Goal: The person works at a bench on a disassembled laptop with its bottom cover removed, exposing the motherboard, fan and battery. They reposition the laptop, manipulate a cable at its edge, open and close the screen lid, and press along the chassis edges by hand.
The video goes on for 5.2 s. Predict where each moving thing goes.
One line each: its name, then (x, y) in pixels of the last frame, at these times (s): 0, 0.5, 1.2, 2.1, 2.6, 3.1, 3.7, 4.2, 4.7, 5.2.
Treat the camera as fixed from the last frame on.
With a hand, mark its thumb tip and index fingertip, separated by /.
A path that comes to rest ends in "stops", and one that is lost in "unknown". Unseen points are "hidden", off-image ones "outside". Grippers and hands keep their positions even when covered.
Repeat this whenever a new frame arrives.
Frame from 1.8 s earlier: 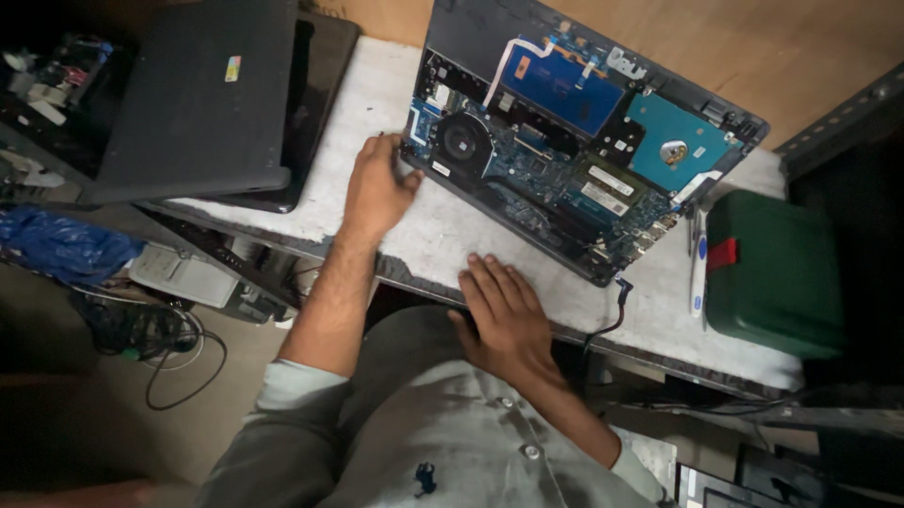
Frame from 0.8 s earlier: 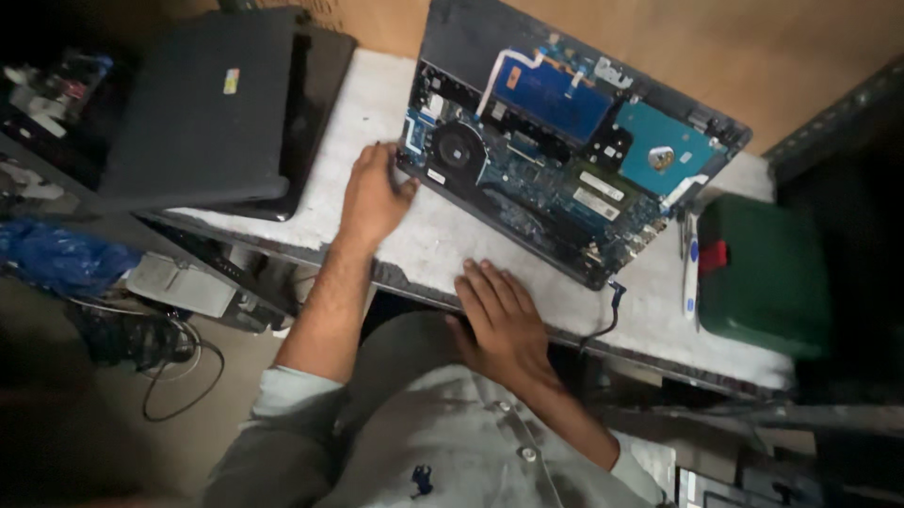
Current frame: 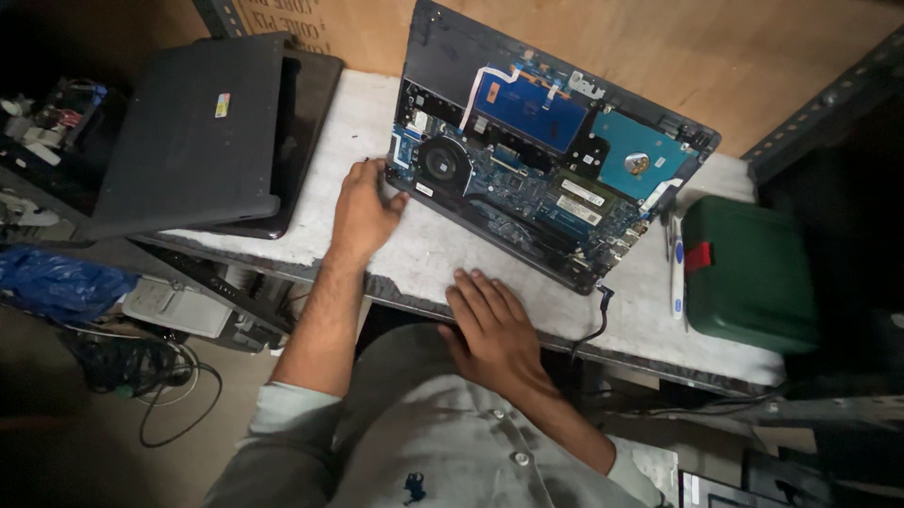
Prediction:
laptop with exposed motherboard: (544, 154) (543, 153) (541, 152) (539, 153) (520, 161) (510, 159) (506, 159) (511, 159) (526, 160) (520, 160)
right hand: (446, 326)/(452, 288) (446, 327)/(453, 289) (445, 326)/(452, 288) (444, 328)/(451, 289) (448, 334)/(454, 292) (448, 334)/(455, 296) (447, 335)/(454, 295) (544, 356)/(554, 319) (792, 169)/(694, 146) (706, 190)/(640, 212)

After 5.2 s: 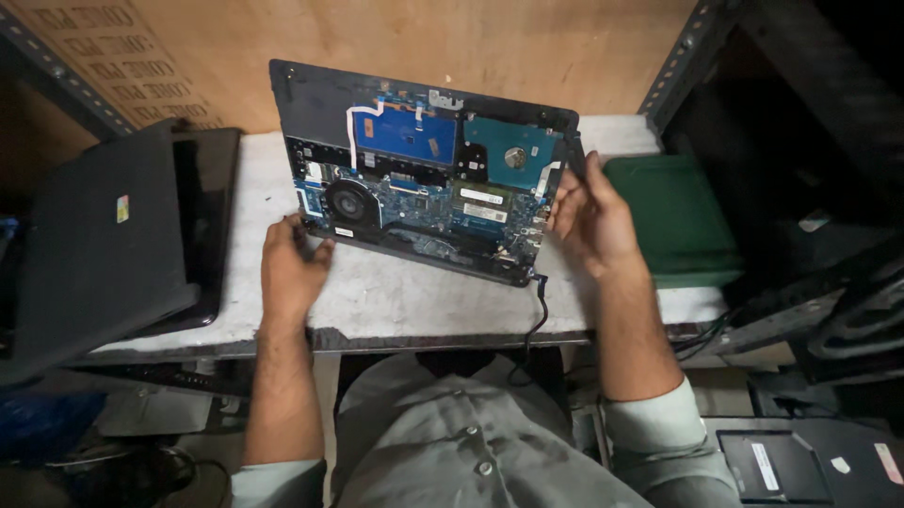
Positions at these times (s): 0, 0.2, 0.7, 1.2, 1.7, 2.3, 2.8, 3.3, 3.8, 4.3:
right hand: (600, 154)/(549, 190) (595, 169)/(559, 203) (609, 201)/(549, 219) (605, 170)/(554, 180) (605, 174)/(547, 184) (594, 197)/(560, 229) (576, 185)/(527, 228) (598, 145)/(525, 196) (643, 144)/(541, 198) (666, 146)/(543, 160)

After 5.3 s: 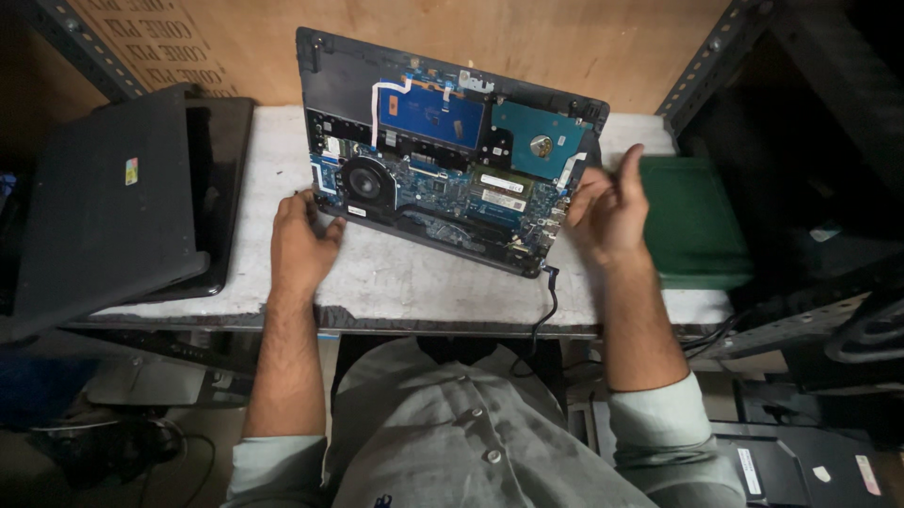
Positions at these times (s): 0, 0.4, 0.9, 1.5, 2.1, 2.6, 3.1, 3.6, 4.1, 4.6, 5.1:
laptop with exposed motherboard: (451, 152) (452, 153) (457, 151) (459, 138) (451, 130) (463, 136) (461, 149) (449, 159) (443, 160) (441, 160) (449, 158)
right hand: (646, 146)/(550, 174) (627, 151)/(559, 186) (628, 147)/(593, 184) (612, 136)/(563, 130) (581, 161)/(543, 159) (606, 142)/(569, 154) (613, 145)/(572, 168) (600, 158)/(558, 178) (597, 155)/(559, 168) (673, 171)/(611, 180) (646, 179)/(589, 192)

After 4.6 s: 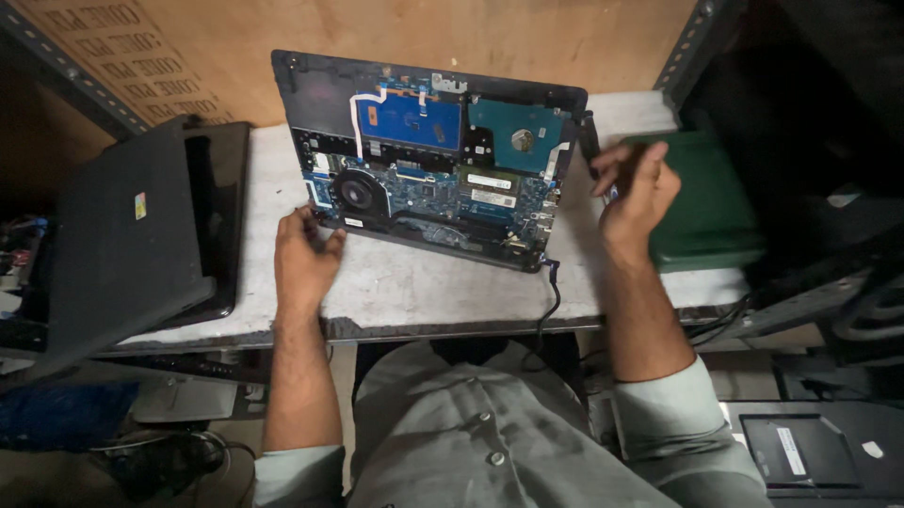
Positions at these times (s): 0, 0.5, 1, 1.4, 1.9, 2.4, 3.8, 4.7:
right hand: (664, 150)/(603, 164) (635, 162)/(582, 179) (649, 158)/(590, 172) (636, 164)/(585, 177) (641, 163)/(586, 173) (635, 161)/(579, 175) (625, 165)/(577, 170) (596, 115)/(595, 84)

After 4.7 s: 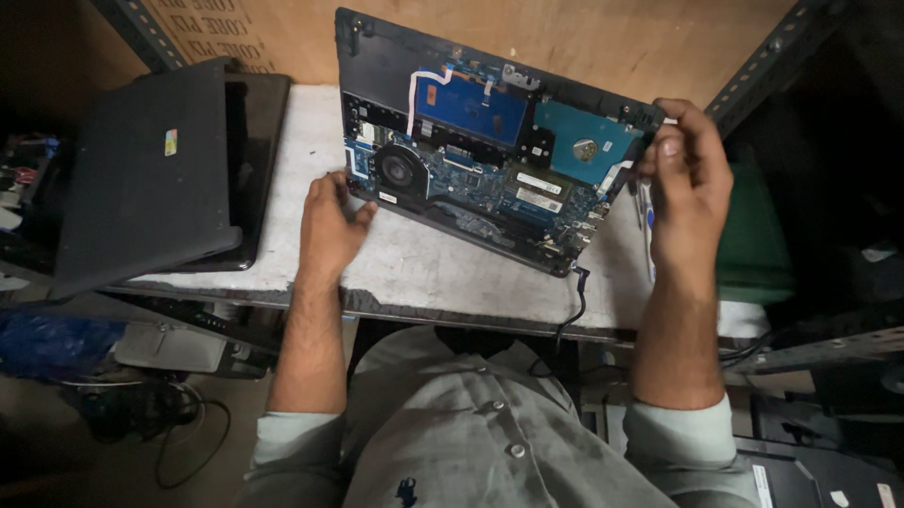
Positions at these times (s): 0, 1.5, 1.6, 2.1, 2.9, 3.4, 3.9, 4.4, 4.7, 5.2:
laptop with exposed motherboard: (490, 145) (466, 169) (464, 172) (461, 180) (464, 198) (475, 191) (475, 168) (465, 188) (457, 190) (455, 192)
right hand: (665, 137)/(666, 106) (606, 226)/(651, 171) (604, 233)/(647, 177) (598, 253)/(643, 196) (581, 295)/(634, 264) (590, 285)/(634, 260) (596, 263)/(635, 239) (585, 296)/(632, 274) (581, 298)/(625, 274) (581, 299)/(622, 274)

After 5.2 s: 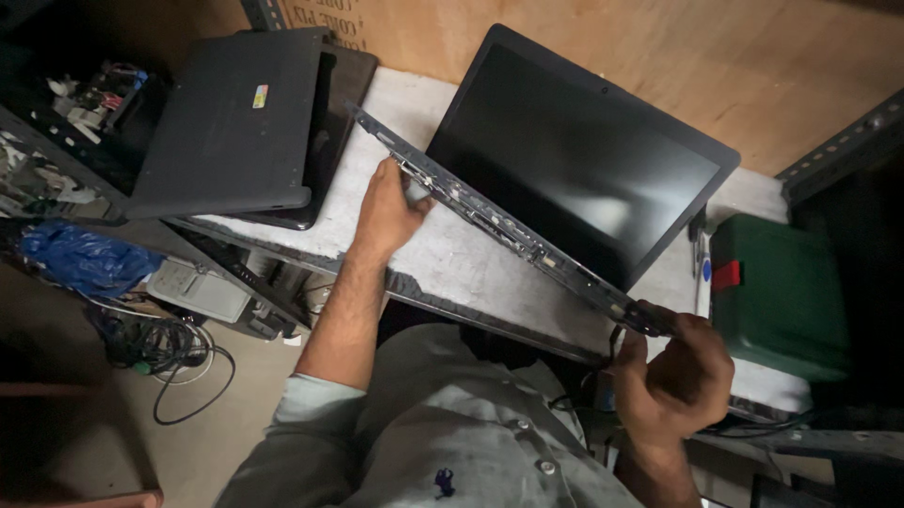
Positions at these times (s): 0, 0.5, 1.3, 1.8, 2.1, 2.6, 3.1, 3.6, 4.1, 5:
laptop with exposed motherboard: (525, 203) (525, 202) (544, 187) (575, 163) (575, 160) (572, 167) (570, 166) (562, 168) (567, 171) (538, 177)
black power cable: (613, 344) (613, 344) (613, 344) (613, 344) (613, 344) (613, 344) (647, 347) (659, 342) (656, 345) (640, 355)
left hand: (432, 200)/(412, 167) (431, 201)/(413, 168) (433, 200)/(412, 170) (433, 201)/(418, 159) (433, 202)/(418, 158) (430, 202)/(414, 161) (432, 207)/(413, 171) (430, 218)/(405, 183) (429, 217)/(405, 183) (426, 196)/(406, 168)
right hand: (635, 336)/(688, 320) (636, 336)/(684, 321) (672, 288)/(727, 267) (701, 227)/(751, 193) (711, 218)/(754, 186) (695, 274)/(711, 254) (650, 342)/(661, 314) (662, 336)/(664, 307) (660, 335)/(662, 307) (630, 369)/(630, 345)

